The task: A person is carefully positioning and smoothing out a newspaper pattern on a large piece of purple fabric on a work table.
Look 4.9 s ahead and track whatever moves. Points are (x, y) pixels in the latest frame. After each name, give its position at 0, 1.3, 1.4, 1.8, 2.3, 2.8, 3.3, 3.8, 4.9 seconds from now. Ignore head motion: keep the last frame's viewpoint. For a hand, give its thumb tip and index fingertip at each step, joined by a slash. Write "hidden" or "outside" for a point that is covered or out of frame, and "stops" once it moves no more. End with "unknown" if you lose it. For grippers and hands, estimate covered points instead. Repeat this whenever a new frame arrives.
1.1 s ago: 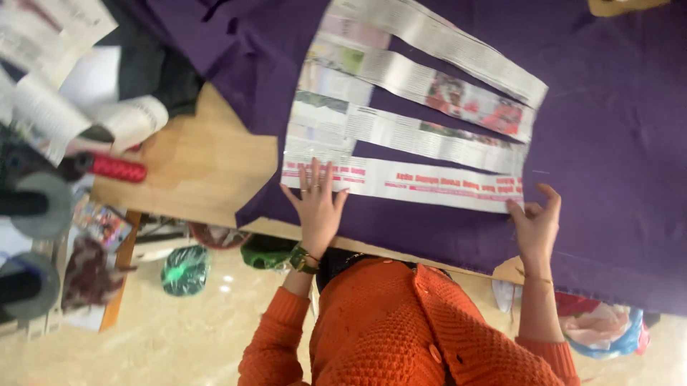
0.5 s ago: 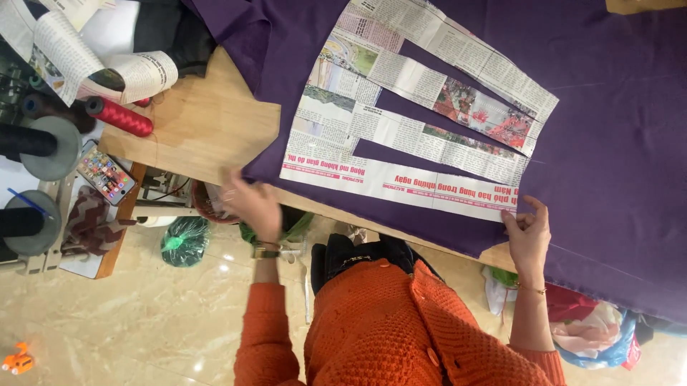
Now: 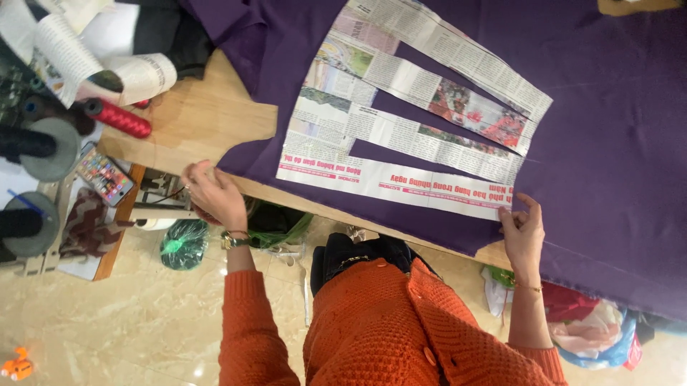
slashed newspaper sewing pattern: (409, 110) (406, 110) (405, 111) (403, 106) (406, 103) (391, 104) (396, 103) (397, 103) (386, 115)
left hand: (222, 168)/(216, 165) (281, 180)/(273, 183) (283, 185)/(276, 188) (279, 171)/(274, 173) (285, 142)/(276, 128) (272, 147)/(263, 134) (277, 141)/(266, 127) (279, 141)/(267, 128) (297, 194)/(288, 202)
right hand: (504, 211)/(519, 196) (504, 210)/(511, 196) (507, 207)/(512, 193) (504, 200)/(510, 186) (501, 204)/(512, 192) (493, 192)/(504, 180) (498, 194)/(508, 183) (498, 194)/(507, 184) (522, 153)/(526, 138)

